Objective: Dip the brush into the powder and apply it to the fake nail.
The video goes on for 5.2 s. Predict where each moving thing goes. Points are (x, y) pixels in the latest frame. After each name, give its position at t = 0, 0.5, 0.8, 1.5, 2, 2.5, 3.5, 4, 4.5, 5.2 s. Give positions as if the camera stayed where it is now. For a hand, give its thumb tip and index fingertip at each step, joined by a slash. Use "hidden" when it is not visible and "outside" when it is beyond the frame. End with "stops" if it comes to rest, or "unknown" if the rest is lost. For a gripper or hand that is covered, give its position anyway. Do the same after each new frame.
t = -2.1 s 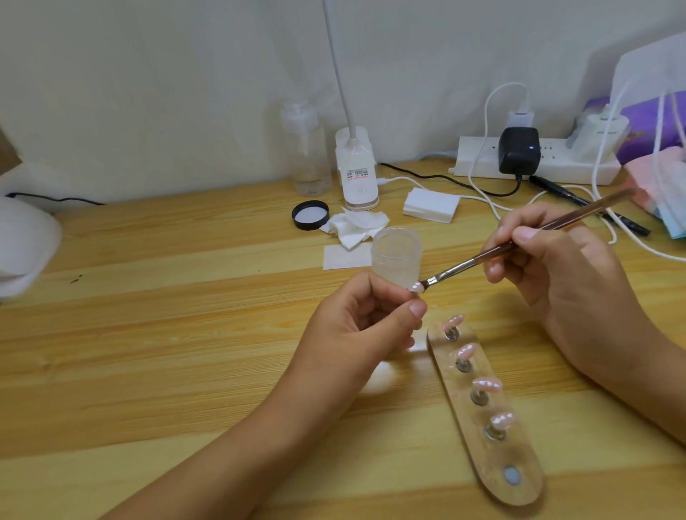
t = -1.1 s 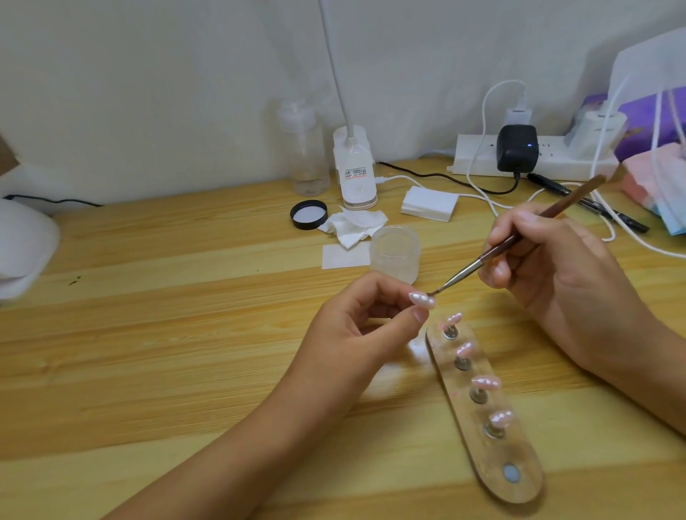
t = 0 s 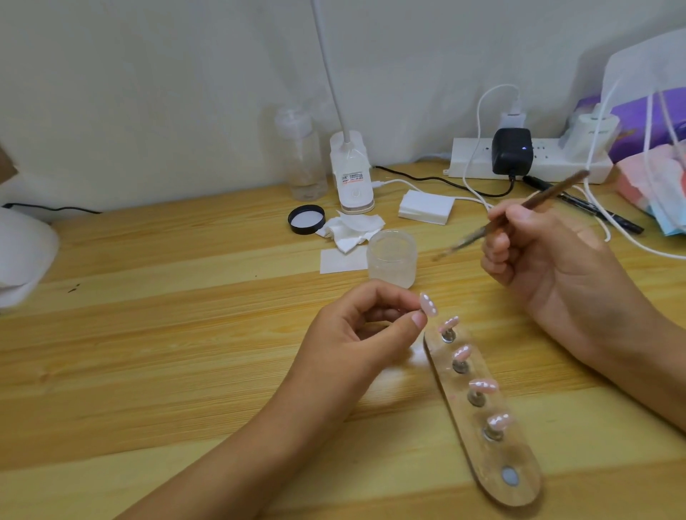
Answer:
brown-handled nail brush: (511, 215) (509, 230) (502, 236) (505, 232) (512, 229) (519, 222) (519, 226) (515, 226) (516, 236) (517, 238)
large pink fake nail on metal holder: (428, 305) (433, 314) (433, 319) (433, 318) (432, 304) (427, 302) (429, 308) (424, 303) (418, 298) (420, 303)
left hand: (426, 318)/(433, 315) (428, 324)/(436, 327) (429, 328)/(436, 330) (428, 329)/(433, 336) (429, 317)/(437, 316) (423, 320)/(438, 317) (428, 325)/(435, 329) (425, 321)/(435, 324) stops
right hand: (504, 212)/(489, 214) (502, 216)/(489, 237) (488, 223)/(487, 239) (500, 227)/(487, 237) (503, 217)/(496, 233) (507, 217)/(495, 227) (493, 222)/(490, 232) (498, 228)/(487, 234) (501, 241)/(490, 242) (502, 247)/(490, 245)

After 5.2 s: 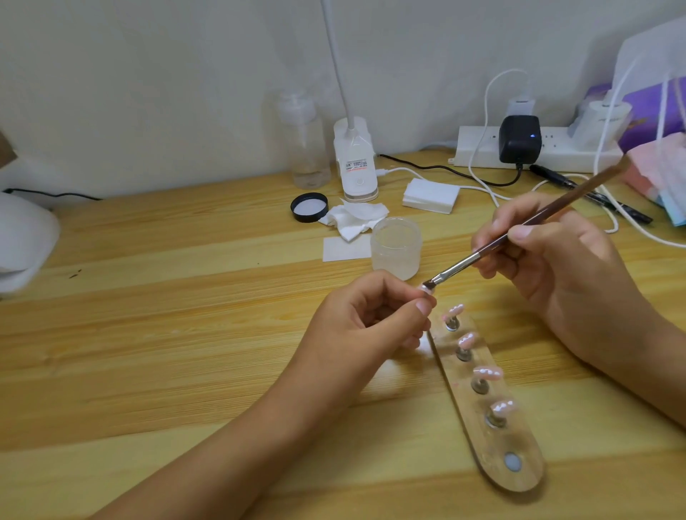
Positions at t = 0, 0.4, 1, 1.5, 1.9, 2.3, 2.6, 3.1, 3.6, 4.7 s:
brown-handled nail brush: (525, 225) (529, 224) (536, 219) (540, 214) (539, 210) (555, 194) (555, 196) (553, 197) (551, 205) (550, 203)
large pink fake nail on metal holder: (424, 291) (428, 292) (428, 288) (552, 469) (526, 462) stops
small pink fake nail on metal holder: (453, 315) (453, 315) (453, 315) (453, 315) (453, 315) (457, 314) (459, 312) (417, 265) (364, 229) (392, 248)
left hand: (430, 307)/(442, 308) (436, 310)/(441, 314) (429, 308)/(440, 306) (553, 446)/(524, 434) (474, 418)/(469, 420) (470, 324)/(456, 304) (469, 320)/(459, 308) (436, 284)/(426, 269) (375, 241)/(378, 241) (403, 262)/(402, 260)
right hand: (509, 234)/(497, 232) (514, 230)/(505, 228) (513, 228)/(505, 228) (521, 219)/(510, 217) (518, 214)/(504, 207) (531, 197)/(506, 193) (525, 202)/(500, 195) (534, 202)/(496, 195) (522, 215)/(496, 204) (530, 209)/(501, 209)

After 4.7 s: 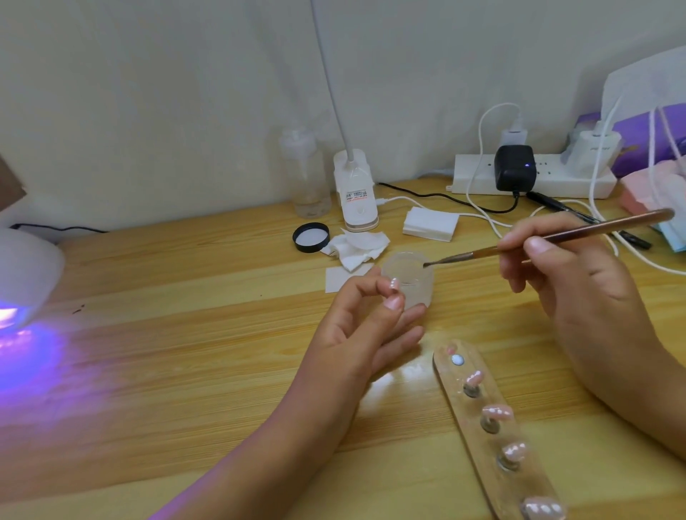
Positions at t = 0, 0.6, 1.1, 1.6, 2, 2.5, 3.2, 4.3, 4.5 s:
brown-handled nail brush: (549, 239) (526, 243) (528, 246) (519, 258) (526, 247) (516, 256) (524, 248) (514, 260) (520, 250)
small pink fake nail on metal holder: (394, 285) (428, 309) (431, 313) (432, 324) (434, 315) (428, 317) (437, 321) (437, 329) (432, 317)
left hand: (406, 299)/(405, 296) (428, 325)/(434, 320) (433, 328)/(436, 326) (435, 338)/(438, 339) (436, 332)/(436, 337) (434, 333)/(437, 337) (436, 335)/(440, 334) (434, 340)/(438, 343) (433, 334)/(437, 335)
right hand: (529, 244)/(501, 244) (528, 225)/(506, 240) (528, 229)/(508, 244) (516, 238)/(502, 257) (524, 231)/(507, 247) (516, 240)/(499, 257) (520, 227)/(504, 248) (508, 233)/(497, 261) (515, 224)/(503, 249)

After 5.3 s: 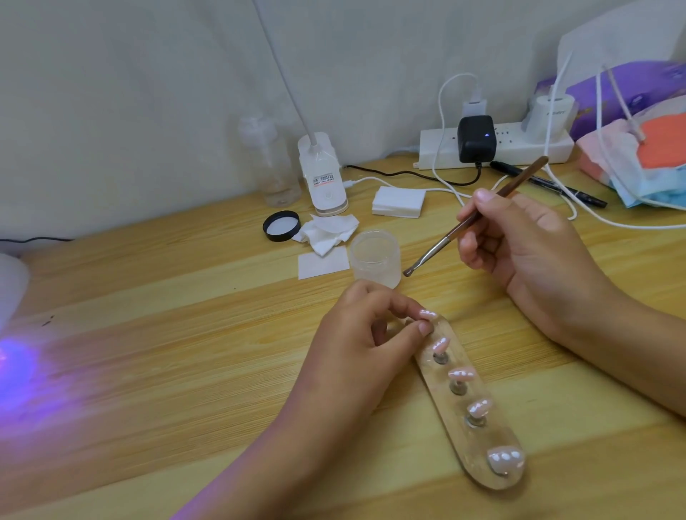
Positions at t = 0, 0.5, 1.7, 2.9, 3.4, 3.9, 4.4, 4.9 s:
brown-handled nail brush: (477, 215) (482, 208) (476, 222) (479, 223) (479, 217) (469, 232) (477, 219) (481, 227)
small pink fake nail on metal holder: (441, 350) (440, 348) (398, 294) (390, 295) (392, 298) (396, 298) (403, 301) (405, 304)
left hand: (431, 324)/(435, 320) (445, 363)/(447, 344) (399, 310)/(401, 306) (402, 315)/(394, 317) (402, 311)/(403, 306) (401, 315)/(405, 310) (403, 317)/(402, 318) (401, 317)/(400, 320)
right hand: (473, 192)/(463, 215) (479, 185)/(462, 201) (470, 213)/(461, 223) (468, 214)/(464, 223) (473, 203)/(466, 218) (459, 216)/(454, 231) (465, 202)/(461, 219) (462, 214)/(464, 228)

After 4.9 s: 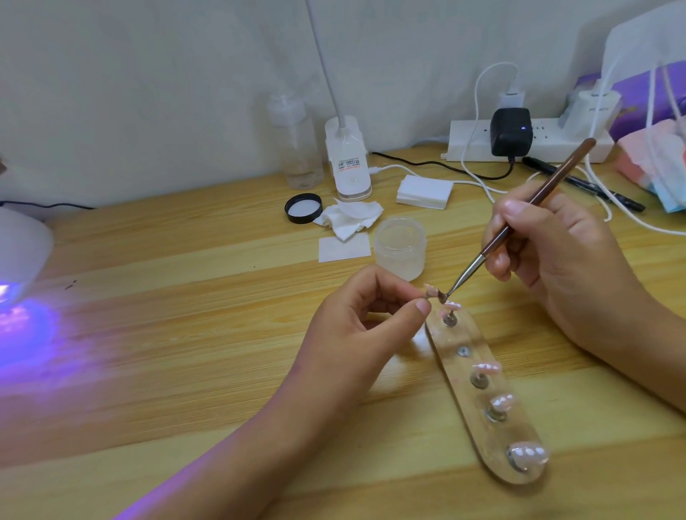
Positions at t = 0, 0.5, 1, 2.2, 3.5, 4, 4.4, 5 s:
brown-handled nail brush: (519, 219) (519, 216) (522, 214) (522, 215) (515, 220) (521, 216) (527, 206) (519, 211)
small pink fake nail on metal holder: (432, 293) (418, 284) (426, 288) (431, 294) (425, 287) (426, 284) (433, 302) (469, 335)
left hand: (427, 306)/(427, 308) (426, 301)/(423, 303) (427, 302)/(423, 302) (438, 304)/(433, 304) (434, 301)/(430, 298) (427, 298)/(425, 298) (449, 317)/(443, 310) (477, 344)/(471, 336)
right hand: (498, 205)/(502, 218) (506, 201)/(503, 216) (507, 204)/(501, 214) (510, 204)/(503, 215) (505, 206)/(502, 220) (504, 204)/(500, 216) (517, 192)/(509, 206) (511, 198)/(499, 209)

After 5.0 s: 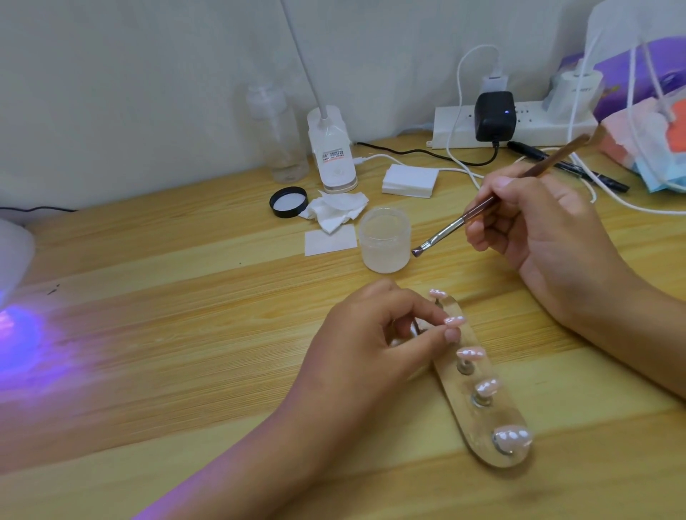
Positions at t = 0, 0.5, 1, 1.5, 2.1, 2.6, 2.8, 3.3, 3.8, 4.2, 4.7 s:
brown-handled nail brush: (501, 195) (502, 193) (516, 178) (501, 199) (505, 188) (493, 192) (500, 189) (499, 189) (498, 184) stops
small pink fake nail on metal holder: (468, 358) (472, 357) (399, 268) (408, 270) (409, 275) (411, 279) (412, 279) (413, 278) (389, 261) (463, 340) (474, 363)
left hand: (462, 331)/(455, 324) (471, 363)/(481, 346) (407, 287)/(417, 275) (406, 288)/(408, 283) (406, 291)/(406, 292) (410, 293)/(412, 294) (410, 293)/(410, 295) (411, 294)/(411, 295) (395, 278)/(398, 261) (463, 342)/(452, 340) (471, 373)/(464, 369)
right hand: (492, 183)/(480, 195) (489, 179)/(479, 193) (504, 168)/(490, 179) (489, 204)/(480, 206) (480, 193)/(470, 193) (485, 184)/(473, 193) (492, 177)/(477, 190) (491, 171)/(482, 188) (491, 170)/(477, 188) stops

